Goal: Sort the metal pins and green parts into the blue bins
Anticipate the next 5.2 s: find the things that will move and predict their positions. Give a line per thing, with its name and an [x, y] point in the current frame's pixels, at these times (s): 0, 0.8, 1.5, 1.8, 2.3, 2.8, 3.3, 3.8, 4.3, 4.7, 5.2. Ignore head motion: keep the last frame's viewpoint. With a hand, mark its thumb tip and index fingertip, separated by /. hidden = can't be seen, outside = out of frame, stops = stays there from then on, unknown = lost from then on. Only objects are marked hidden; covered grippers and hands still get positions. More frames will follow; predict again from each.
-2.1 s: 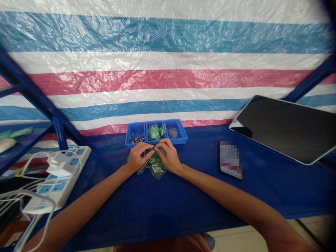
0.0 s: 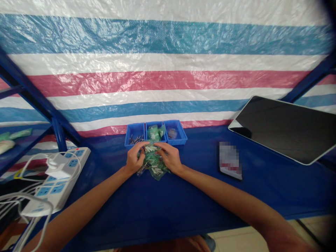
small clear bag with green parts: [151, 148] [152, 148] [153, 148] [153, 146] [152, 148] [154, 148] [153, 148] [152, 147] [153, 148] [152, 148] [167, 165]
right hand: [160, 150]/[154, 145] [161, 148]/[156, 145] [159, 149]/[157, 150] [162, 147]/[158, 140] [159, 150]/[155, 145] [159, 148]/[158, 149] [158, 149]/[156, 149] [162, 149]/[155, 145] [157, 150]/[156, 149] [157, 150]/[155, 149] [161, 141]/[159, 140]

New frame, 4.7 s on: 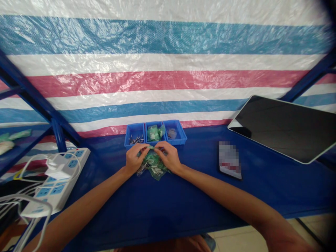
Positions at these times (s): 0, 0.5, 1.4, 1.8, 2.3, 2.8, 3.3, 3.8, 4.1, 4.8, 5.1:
small clear bag with green parts: [152, 148] [167, 165] [167, 165] [167, 165] [167, 165] [167, 165] hidden hidden hidden hidden hidden
right hand: [157, 150]/[155, 149] [161, 141]/[159, 140] [163, 140]/[161, 140] [159, 152]/[160, 149] [160, 149]/[161, 149] [164, 153]/[163, 154] [159, 146]/[158, 147] [158, 148]/[157, 147] [159, 148]/[157, 149] stops

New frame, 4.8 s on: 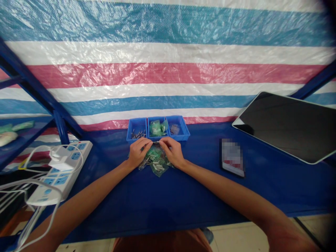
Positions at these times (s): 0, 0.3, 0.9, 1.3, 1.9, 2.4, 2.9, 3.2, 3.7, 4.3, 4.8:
left hand: [151, 145]/[152, 145] [151, 144]/[152, 143] [149, 144]/[151, 144] [151, 144]/[151, 143] [147, 143]/[149, 139] [149, 143]/[151, 138] [150, 143]/[151, 140] [150, 145]/[151, 141] [152, 144]/[152, 143] [152, 145]/[152, 144] [149, 145]/[152, 141]

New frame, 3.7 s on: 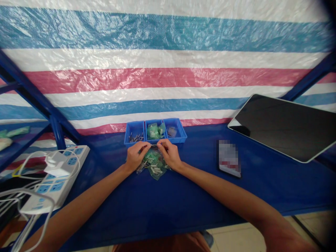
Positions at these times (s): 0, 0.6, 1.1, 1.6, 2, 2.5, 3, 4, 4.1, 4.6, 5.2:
thin metal pin: [154, 145] [154, 146] [152, 146] [152, 146] [154, 146] [151, 147] [154, 145] [138, 141] hidden hidden hidden
left hand: [150, 148]/[150, 146] [150, 149]/[150, 147] [147, 148]/[150, 144] [149, 148]/[149, 143] [150, 149]/[150, 140] [149, 149]/[148, 140] [150, 148]/[149, 146] [141, 140]/[142, 139] [145, 143]/[147, 142] [146, 179]/[150, 153] [152, 167]/[151, 151]
right hand: [159, 146]/[158, 146] [159, 146]/[157, 149] [157, 147]/[155, 150] [159, 147]/[156, 149] [159, 147]/[156, 148] [155, 151]/[153, 149] [159, 146]/[157, 146] [162, 142]/[157, 142] [160, 140]/[157, 141] [162, 180]/[161, 151] [157, 165]/[157, 149]

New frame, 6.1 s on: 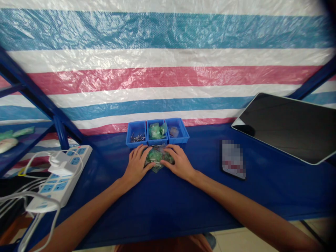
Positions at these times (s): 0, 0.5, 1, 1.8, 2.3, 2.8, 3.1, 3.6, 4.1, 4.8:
small clear bag with green parts: [164, 155] [163, 154] [158, 146] [156, 146] stops
left hand: [154, 163]/[152, 148] [155, 163]/[153, 150] [155, 146]/[154, 143] [151, 150]/[149, 141] [150, 150]/[150, 143] [151, 151]/[153, 149] [149, 150]/[150, 145] [149, 150]/[148, 147] [152, 150]/[152, 145] [152, 152]/[151, 148]
right hand: [163, 162]/[163, 152] [162, 161]/[164, 162] [162, 143]/[161, 144] [162, 147]/[162, 141] [164, 148]/[158, 144] [161, 149]/[159, 143] [158, 151]/[158, 152] [164, 148]/[159, 140] [161, 148]/[161, 154] [158, 152]/[160, 155]

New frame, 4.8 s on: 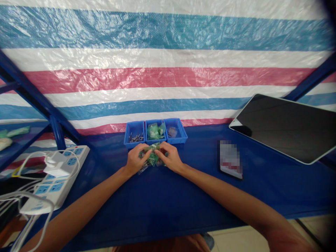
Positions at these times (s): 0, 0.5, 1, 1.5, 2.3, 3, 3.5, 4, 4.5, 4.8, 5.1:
small clear bag with green parts: [153, 148] [154, 149] [153, 148] [153, 151] [154, 149] [168, 161] [168, 161] [168, 161] [168, 161] hidden hidden
left hand: [150, 152]/[150, 148] [152, 154]/[149, 145] [150, 152]/[148, 146] [150, 156]/[152, 149] [149, 151]/[150, 145] [146, 148]/[146, 142] [146, 149]/[149, 147] stops
right hand: [157, 152]/[159, 155] [157, 151]/[159, 155] [162, 149]/[158, 140] [160, 150]/[157, 148] [157, 152]/[157, 154] [163, 137]/[161, 140] [159, 135]/[158, 137] [157, 135]/[156, 137] [157, 155]/[161, 150] [155, 154]/[157, 154] [158, 148]/[156, 149]

